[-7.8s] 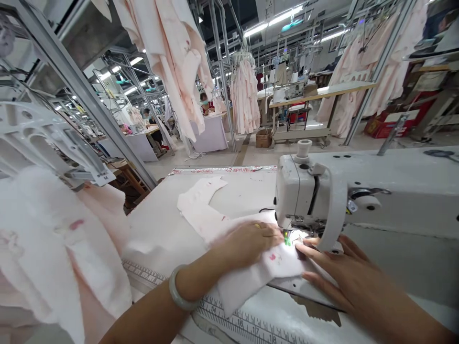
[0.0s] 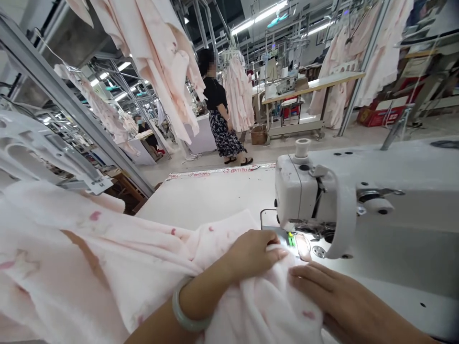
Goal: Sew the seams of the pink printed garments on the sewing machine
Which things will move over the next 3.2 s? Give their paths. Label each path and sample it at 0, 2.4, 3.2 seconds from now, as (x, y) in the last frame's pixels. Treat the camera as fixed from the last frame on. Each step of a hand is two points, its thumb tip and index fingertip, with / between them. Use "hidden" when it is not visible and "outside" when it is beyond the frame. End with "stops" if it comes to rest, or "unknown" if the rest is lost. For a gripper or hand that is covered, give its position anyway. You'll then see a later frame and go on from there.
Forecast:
large pink printed fleece garment: (183, 263) (187, 254) (186, 265)
left hand: (285, 253)/(277, 256) (283, 240)/(282, 241) (289, 255)/(286, 250)

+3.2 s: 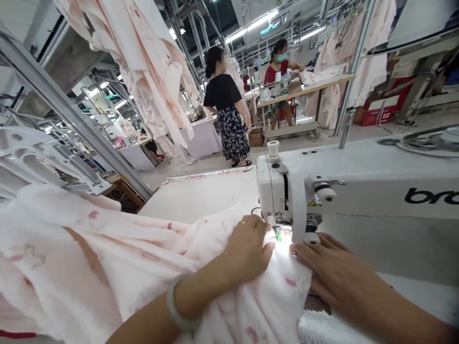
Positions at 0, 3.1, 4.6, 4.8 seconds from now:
large pink printed fleece garment: (179, 260) (170, 279) (156, 276) (153, 270)
left hand: (274, 248)/(272, 243) (222, 246)/(209, 242) (228, 255)/(230, 252) (229, 249)/(230, 247)

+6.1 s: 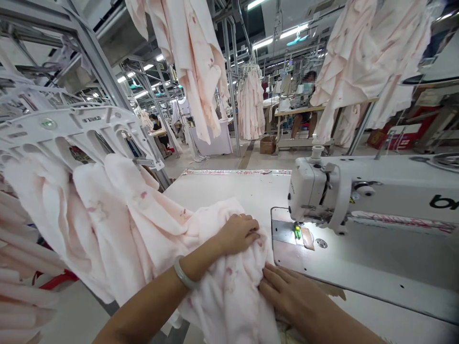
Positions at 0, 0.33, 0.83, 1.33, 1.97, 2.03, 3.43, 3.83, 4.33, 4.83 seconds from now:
large pink printed fleece garment: (197, 250) (205, 258) (209, 251) (207, 247) (202, 250) (202, 251) (205, 246) (197, 243) (205, 239) (204, 240)
left hand: (258, 237)/(257, 236) (274, 247)/(270, 246) (293, 243)/(283, 238) (293, 240)/(287, 242) (295, 243)/(289, 245) (295, 243)/(289, 245) (284, 241)/(282, 242) (294, 239)/(290, 240) (289, 233)/(287, 234) (287, 226)/(287, 227)
right hand: (279, 299)/(260, 294) (329, 327)/(308, 319) (312, 276)/(292, 271) (335, 287)/(312, 272) (318, 271)/(304, 275) (318, 269)/(303, 271) (320, 266)/(302, 258) (328, 263)/(302, 250) (320, 252)/(305, 250) (317, 253)/(304, 247)

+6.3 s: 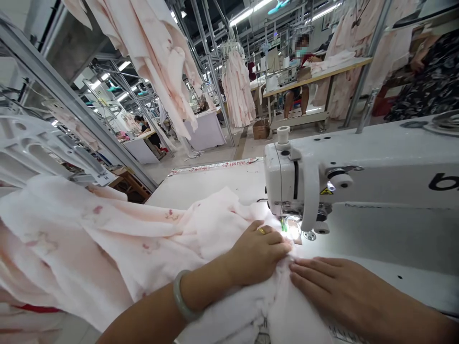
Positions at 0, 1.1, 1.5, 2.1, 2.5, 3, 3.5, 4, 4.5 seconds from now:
large pink printed fleece garment: (176, 253) (180, 253) (179, 252) (184, 250) (182, 245) (179, 248) stops
left hand: (282, 254)/(289, 251) (283, 240)/(279, 230) (281, 243)/(284, 245) (284, 255)/(290, 258) (282, 239)/(272, 244) (274, 233)/(269, 243) (272, 250)/(280, 252) (275, 250)/(277, 254) (276, 243)/(279, 242)
right hand: (314, 286)/(292, 284) (305, 246)/(299, 249) (303, 248)/(295, 250) (304, 250)/(299, 258) (303, 259)/(295, 264) (292, 254)/(284, 250) (299, 263)/(289, 263) (302, 252)/(288, 247) (303, 249)/(297, 251)

